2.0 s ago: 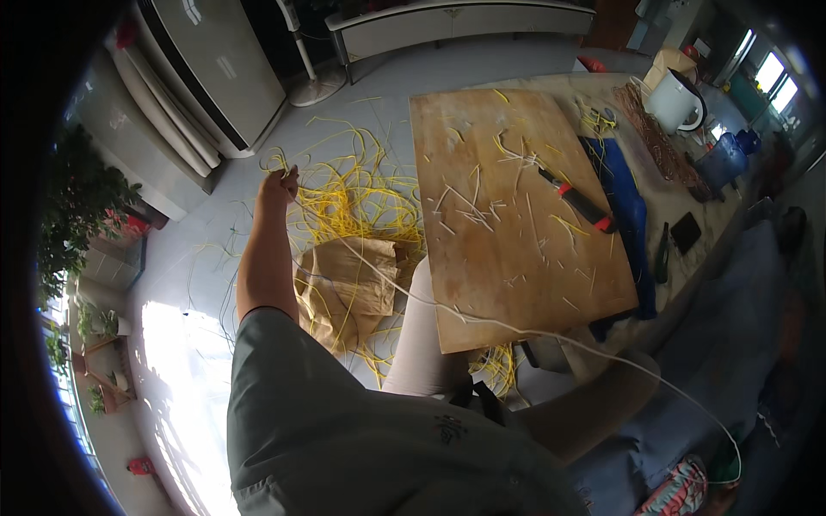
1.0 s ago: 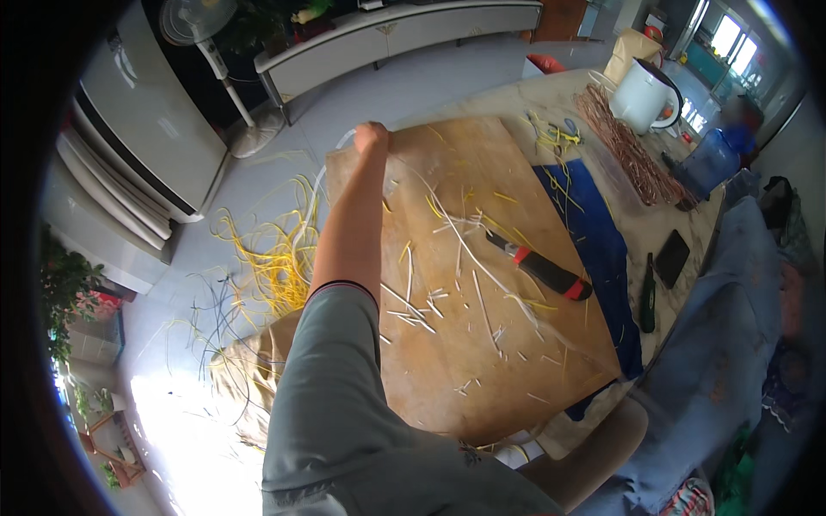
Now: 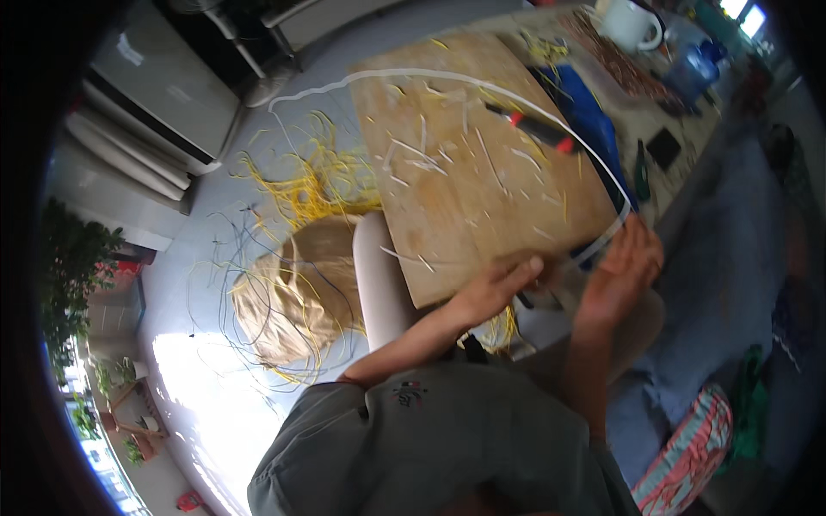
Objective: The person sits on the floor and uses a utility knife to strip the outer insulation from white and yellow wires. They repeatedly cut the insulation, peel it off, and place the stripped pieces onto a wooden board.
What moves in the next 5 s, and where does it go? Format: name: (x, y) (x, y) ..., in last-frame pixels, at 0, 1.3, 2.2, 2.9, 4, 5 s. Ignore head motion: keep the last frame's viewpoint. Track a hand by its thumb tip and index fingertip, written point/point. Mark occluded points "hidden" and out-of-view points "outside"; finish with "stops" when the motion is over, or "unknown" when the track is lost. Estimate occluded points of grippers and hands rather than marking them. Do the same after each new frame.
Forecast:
long white wire: (497, 89) (418, 115) (414, 111) (445, 169) (455, 187) (456, 195)
red and black utility knife: (536, 129) (536, 129) (531, 122) (532, 263) (513, 282) (514, 270)
left hand: (535, 261)/(552, 264) (508, 290)/(517, 286) (487, 285)/(499, 302) (482, 292)/(497, 302) (482, 293)/(496, 305) (483, 292)/(498, 298)
right hand: (657, 253)/(650, 227) (488, 229)/(490, 218) (545, 139)/(546, 116) (547, 281)/(542, 257) (522, 292)/(506, 276) (511, 283)/(506, 264)

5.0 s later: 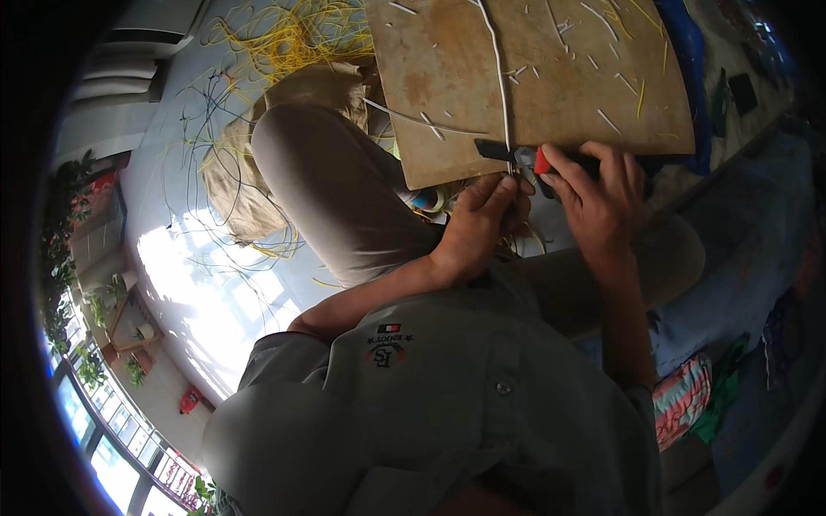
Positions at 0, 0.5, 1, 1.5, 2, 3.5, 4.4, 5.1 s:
long white wire: (493, 36) outside outside outside outside (488, 21) (488, 25) (467, 7)
red and black utility knife: (564, 161) (565, 156) (561, 161) (559, 156) (561, 157) (559, 147) (570, 147) (552, 111)
left hand: (511, 179)/(529, 191) (512, 177)/(522, 195) (510, 175)/(520, 190) (510, 177)/(520, 191) (512, 177)/(522, 195) (513, 180)/(523, 194) (512, 176)/(529, 186) (517, 194)/(537, 194)
right hand: (552, 175)/(554, 150) (546, 164)/(552, 139) (554, 178)/(535, 152) (546, 166)/(536, 148) (545, 160)/(538, 147) (537, 151)/(540, 140) (548, 150)/(551, 140) (519, 114)/(524, 102)

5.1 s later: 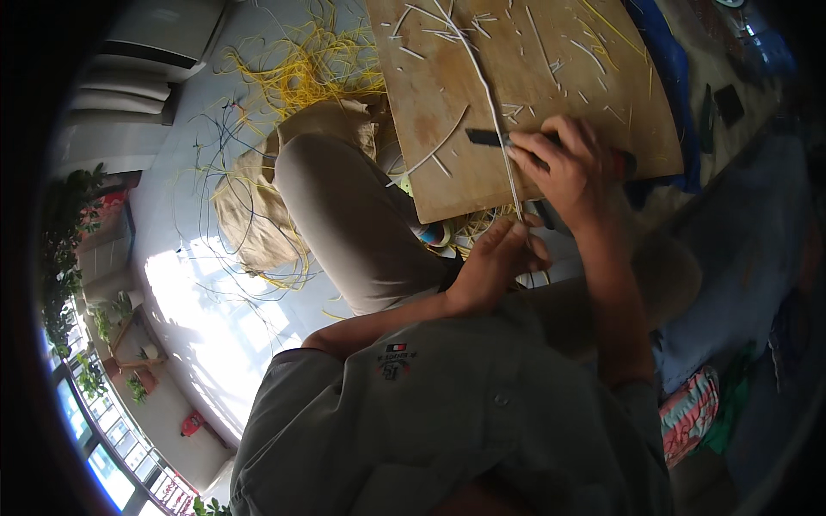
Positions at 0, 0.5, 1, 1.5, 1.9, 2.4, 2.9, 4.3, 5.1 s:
long white wire: (470, 52) (463, 55) (464, 57) (463, 57) (461, 52) (458, 47) (456, 38) (454, 41) (455, 47)
red and black utility knife: (549, 147) (549, 164) (537, 139) (524, 118) (528, 116) (528, 108) (526, 93) (524, 87) (519, 83)
left hand: (519, 226)/(538, 224) (515, 200)/(527, 227) (519, 202)/(526, 233) (517, 200)/(521, 233) (518, 200)/(522, 232) (517, 200)/(522, 231) (516, 197)/(520, 228) (518, 200)/(522, 233) (518, 202)/(519, 235)
right hand: (519, 152)/(523, 140) (528, 167)/(531, 157) (527, 152)/(527, 139) (507, 121)/(511, 111) (510, 118)/(516, 109) (505, 107)/(511, 99) (498, 90)/(505, 82) (510, 98)/(511, 88) (505, 96)/(507, 85)

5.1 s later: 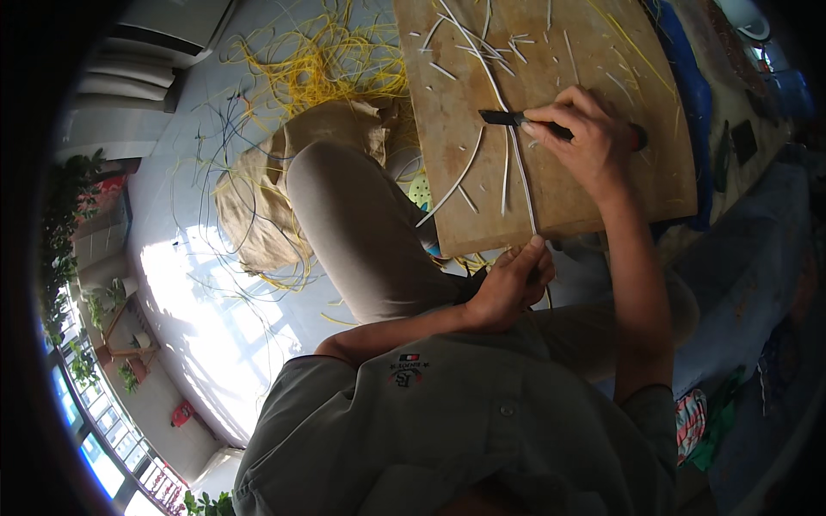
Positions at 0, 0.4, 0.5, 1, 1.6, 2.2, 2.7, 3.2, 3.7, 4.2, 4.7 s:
long white wire: (487, 67) (484, 60) (480, 54) (468, 29) (464, 17) (459, 13) outside (483, 5) outside outside outside
red and black utility knife: (561, 126) (551, 105) (546, 91) (510, 28) (505, 20) (488, 0) outside outside outside stops
left hand: (538, 236)/(536, 269) (537, 236)/(534, 272) (538, 236)/(535, 272) (543, 240)/(539, 277) (546, 243)/(542, 278) (546, 247)/(546, 285) (551, 254)/(550, 289) (571, 275)/(574, 298) (607, 225)/(602, 218) (409, 62)/(413, 31) (559, 135)/(585, 140)
right hand: (535, 126)/(539, 115) (523, 100)/(527, 90) (517, 88)/(521, 78) (481, 27)/(487, 21) (478, 20)/(481, 13) (459, 3)/outside outside outside (632, 245)/(606, 214) (680, 315)/(654, 304) (633, 386)/(614, 377)

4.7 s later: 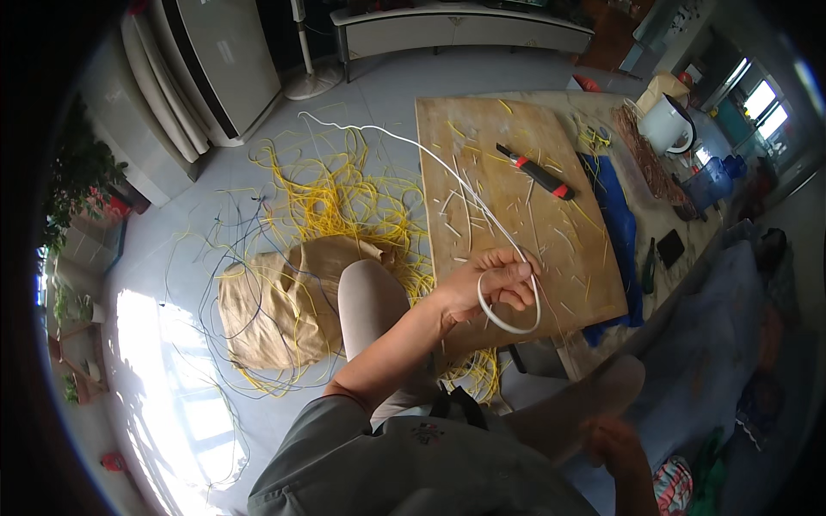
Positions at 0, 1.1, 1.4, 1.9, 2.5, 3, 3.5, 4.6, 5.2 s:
long white wire: (467, 188) (429, 210) (447, 228) (437, 270) (429, 267) (470, 279) (468, 274) (474, 270) (452, 262)
left hand: (523, 265)/(536, 269) (393, 253)/(403, 236) (484, 280)/(494, 283) (415, 253)/(434, 247) (389, 223)/(411, 235) (449, 241)/(464, 261) (432, 244)/(456, 250) (446, 236)/(470, 248) (420, 218)/(438, 223)
right hand: (597, 428)/(580, 429) (555, 357)/(532, 350) (547, 383)/(533, 372) (528, 354)/(515, 345) (539, 390)/(528, 386) (539, 336)/(535, 325) (489, 288)/(469, 302) (501, 297)/(475, 302) (473, 270)/(449, 284)

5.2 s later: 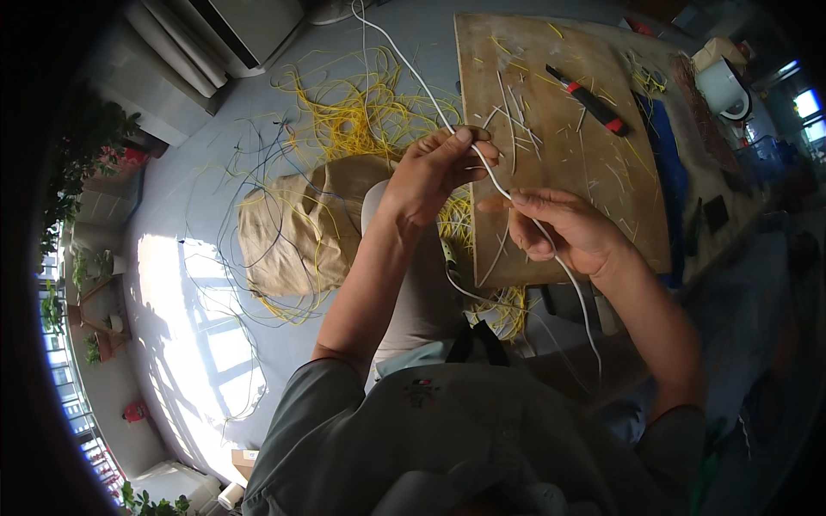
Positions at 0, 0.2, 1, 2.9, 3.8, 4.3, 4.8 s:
long white wire: (496, 183) (503, 175) (521, 174) (539, 128) (584, 170) (573, 125) (561, 92)
left hand: (461, 130)/(481, 138) (465, 132)/(487, 144) (475, 121)/(504, 128) (456, 23)/(477, 34) (475, 5)/(495, 16) (490, 5)/(504, 23) outside/(531, 11)
right hand: (521, 195)/(490, 209) (528, 205)/(492, 191) (550, 207)/(520, 190) (565, 145)/(521, 129) (628, 264)/(597, 248) (608, 197)/(601, 202) (595, 150)/(574, 141)

